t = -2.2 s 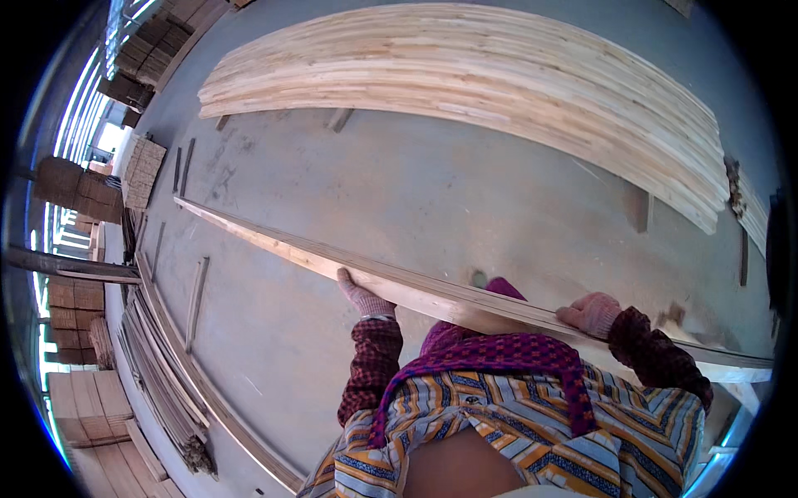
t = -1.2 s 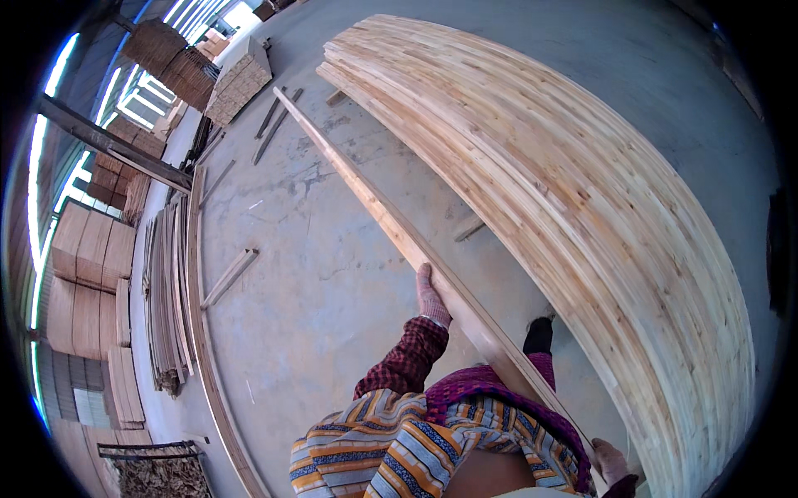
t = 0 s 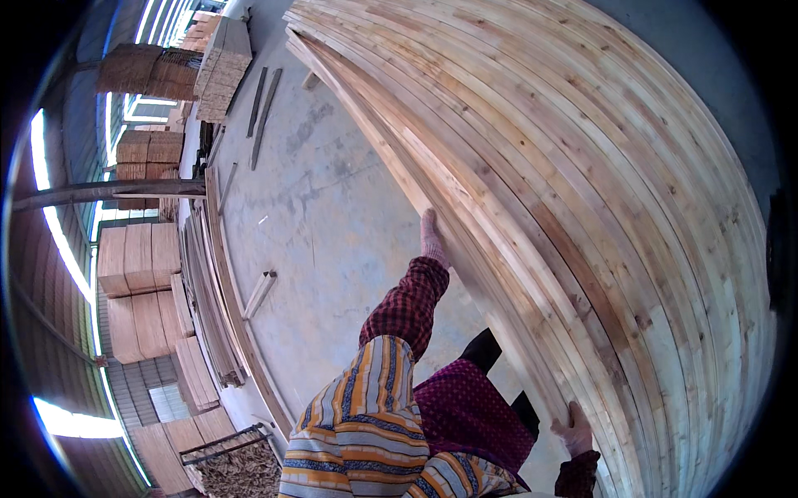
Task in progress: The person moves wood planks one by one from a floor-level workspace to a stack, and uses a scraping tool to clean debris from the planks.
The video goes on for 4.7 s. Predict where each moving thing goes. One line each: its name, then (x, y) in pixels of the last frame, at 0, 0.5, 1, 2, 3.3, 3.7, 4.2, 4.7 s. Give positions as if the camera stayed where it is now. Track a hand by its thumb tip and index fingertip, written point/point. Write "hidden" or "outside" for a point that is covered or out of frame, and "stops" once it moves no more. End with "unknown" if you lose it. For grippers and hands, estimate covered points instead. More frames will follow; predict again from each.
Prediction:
bundle of long wood planks: (499, 293) (520, 288) (525, 294) (549, 337) hidden hidden hidden hidden
left hand: (428, 208)/(445, 208) (452, 203)/(463, 201) (467, 201)/(477, 202) (530, 276)/(540, 281) (624, 324)/(613, 315) (551, 450)/(551, 437) outside outside
right hand: (553, 425)/(575, 403) (566, 388)/(582, 368) (571, 377)/(584, 365) (553, 387)/(558, 379) (458, 459)/(453, 454) (438, 481)/(439, 475) outside/(412, 496) (386, 482)/(385, 477)

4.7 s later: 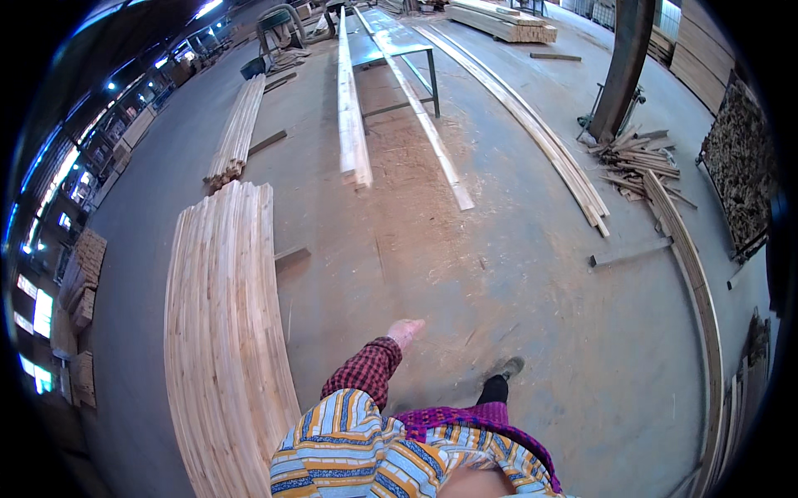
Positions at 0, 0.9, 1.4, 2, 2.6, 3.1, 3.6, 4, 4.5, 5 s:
long thin wood plank: (403, 83) (403, 83) (403, 83) (403, 83) (403, 83) (403, 83) (366, 29) (365, 33) (381, 34) (384, 32)
left hand: (422, 321)/(422, 330) (501, 205)/(497, 220) (477, 157)/(478, 166) (462, 122)/(462, 132) (442, 51)/(442, 54) (406, 35)/(403, 39) (371, 38)/(362, 39) (371, 43)/(364, 45) (400, 52)/(391, 56) (400, 46)/(391, 50)
right hand: (519, 453)/(520, 456) (587, 258)/(590, 266) (562, 184)/(566, 188) (523, 98)/(526, 104) (498, 83)/(502, 88) (446, 41)/(446, 44) (448, 39)/(451, 42) (425, 35)/(426, 38) (386, 34)/(379, 34) (390, 34)/(385, 35)

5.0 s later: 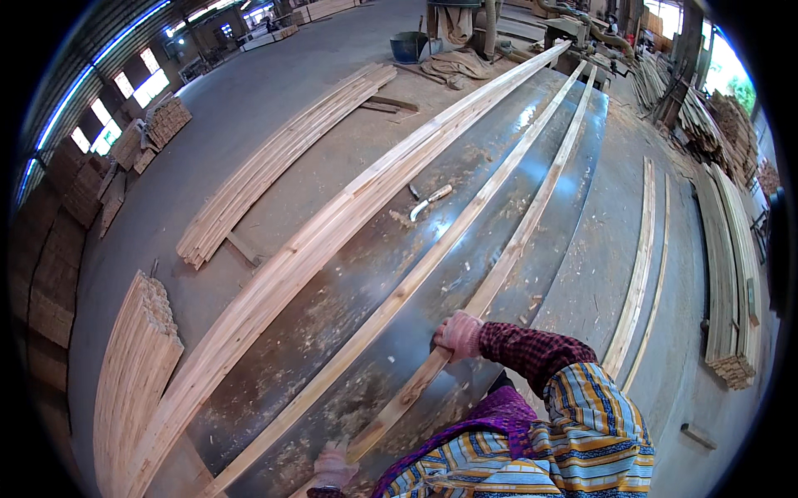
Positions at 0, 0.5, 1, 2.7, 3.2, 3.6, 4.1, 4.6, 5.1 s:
long thin wood plank: (476, 306) (450, 355) (419, 370) (463, 315) (452, 330) (461, 321) (477, 304) (495, 267) (498, 254)
long thin wood plank: (407, 289) (407, 289) (378, 310) (469, 302) (463, 313) (472, 301) (483, 289) (507, 246) (513, 230)
left hand: (360, 464)/(343, 442) (414, 413)/(398, 411) (422, 395)/(409, 398) (392, 411)/(379, 406) (402, 415)/(381, 412) (450, 372)/(427, 362) (469, 339)/(445, 340) (463, 345)/(439, 346) (452, 349)/(434, 356)
right hand: (453, 360)/(446, 342) (491, 304)/(488, 295) (433, 280)/(411, 265) (496, 297)/(488, 277) (490, 311)/(484, 292) (497, 299)/(489, 279) (498, 295)/(486, 274) (520, 229)/(518, 223) (538, 226)/(530, 210)

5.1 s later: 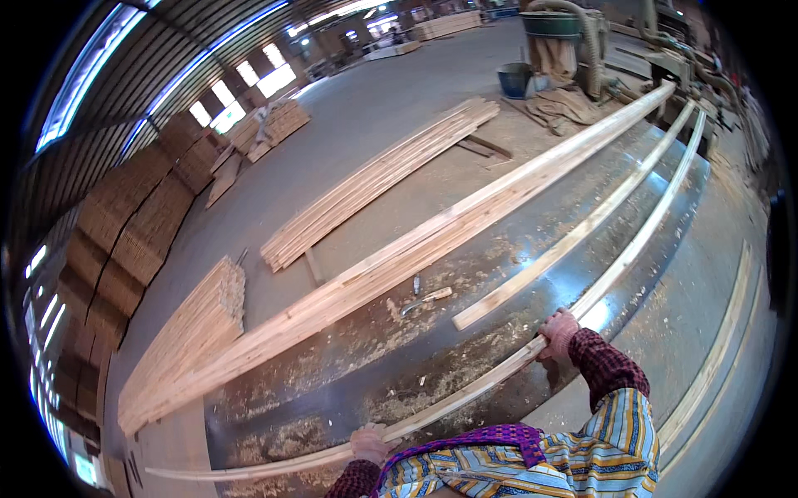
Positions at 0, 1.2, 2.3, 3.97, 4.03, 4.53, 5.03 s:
long thin wood plank: (524, 357) (520, 363) (531, 359) (524, 365) (523, 365) (479, 394) (479, 394)
long thin wood plank: (520, 352) (516, 358) (527, 353) (520, 358) (519, 359) (473, 387) (473, 387)
long thin wood plank: (598, 215) (598, 215) (598, 215) (598, 215) (598, 215) (435, 306) (298, 429)
left hand: (400, 439)/(384, 437) (411, 438)/(387, 434) (420, 434)/(393, 425) (415, 439)/(393, 429) (415, 440)/(393, 432) (421, 442)/(401, 434) (426, 431)/(409, 422)
right hand: (543, 360)/(547, 335) (526, 330)/(540, 331) (533, 323)/(546, 326) (535, 323)/(546, 325) (534, 323)/(544, 323) (475, 342)/(469, 315) (433, 380)/(433, 369)

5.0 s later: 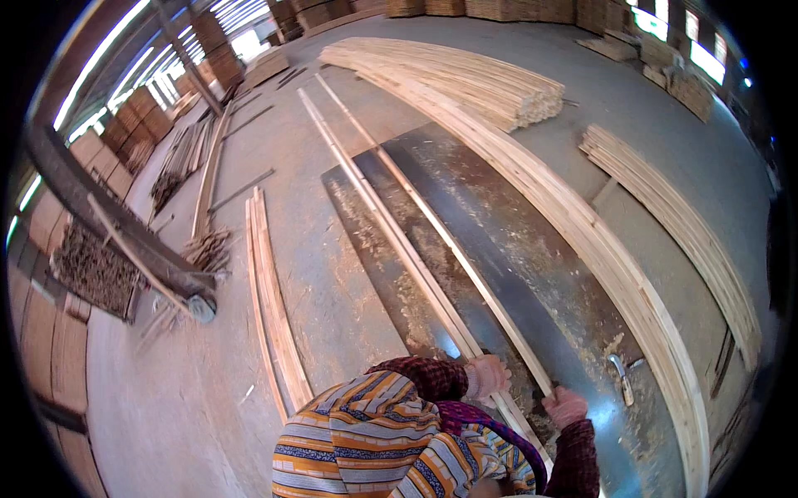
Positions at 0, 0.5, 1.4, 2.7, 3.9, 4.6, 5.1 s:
long thin wood plank: (509, 411) (509, 411) (517, 439) (522, 447) (516, 440) (519, 450) (505, 457)
long thin wood plank: (516, 407) (516, 407) (523, 435) (531, 444) (525, 437) (527, 448) (514, 455)
long thin wood plank: (524, 349) (492, 433) (584, 446) outside outside outside (617, 487)
left hand: (491, 404)/(499, 383) (497, 396)/(521, 371) (482, 395)/(499, 372) (470, 386)/(491, 358) (458, 369)/(476, 344) (464, 386)/(489, 358) (467, 390)/(495, 368)
right hand: (547, 402)/(557, 398) (566, 459)/(572, 460) (584, 484)/(581, 485) (588, 470)/(577, 479) (531, 483)/(552, 473) (536, 493)/(561, 481) (553, 483)/(571, 474)

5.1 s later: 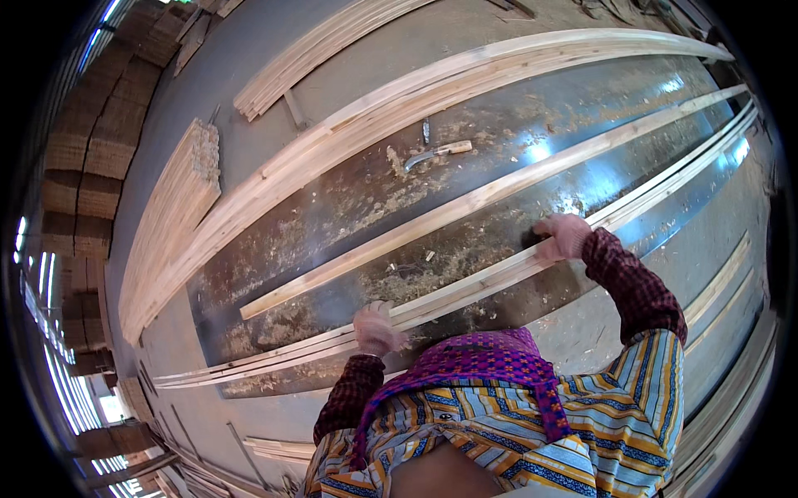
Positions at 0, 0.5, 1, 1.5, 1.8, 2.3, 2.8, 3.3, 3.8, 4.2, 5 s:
long thin wood plank: (514, 276) (504, 294) (488, 295) (484, 281) stops
long thin wood plank: (511, 269) (500, 287) (484, 287) (480, 272) stops
long thin wood plank: (507, 261) (497, 280) (481, 280) (477, 263) stops
long thin wood plank: (480, 197) (480, 197) (480, 197) (480, 197) (480, 197) (480, 197) (480, 197) (480, 197) (260, 304) (249, 318) (242, 361)
curved scraping knife with wooden handle: (436, 152) (431, 158) (472, 211) (439, 319) (424, 328) (393, 342) (303, 375) (270, 355) (243, 354) (229, 318) (222, 366)
left hand: (407, 334)/(390, 303) (409, 341)/(390, 313) (411, 340)/(392, 310) (330, 341)/(318, 322) (290, 347)/(280, 334) (260, 346)/(250, 335) (235, 346)/(229, 336) (220, 360)/(214, 351) (203, 345)/(197, 329) (207, 341)/(206, 335) (204, 383)/(202, 369)
right hand: (538, 255)/(536, 227) (452, 167)/(449, 160) (487, 235)/(481, 218) (456, 322)/(459, 316) (436, 325)/(438, 320) (417, 341)/(419, 342) (328, 377)/(334, 374) (291, 356)/(299, 348) (268, 355)/(276, 350) (245, 316)/(255, 312) (245, 364)/(256, 359)

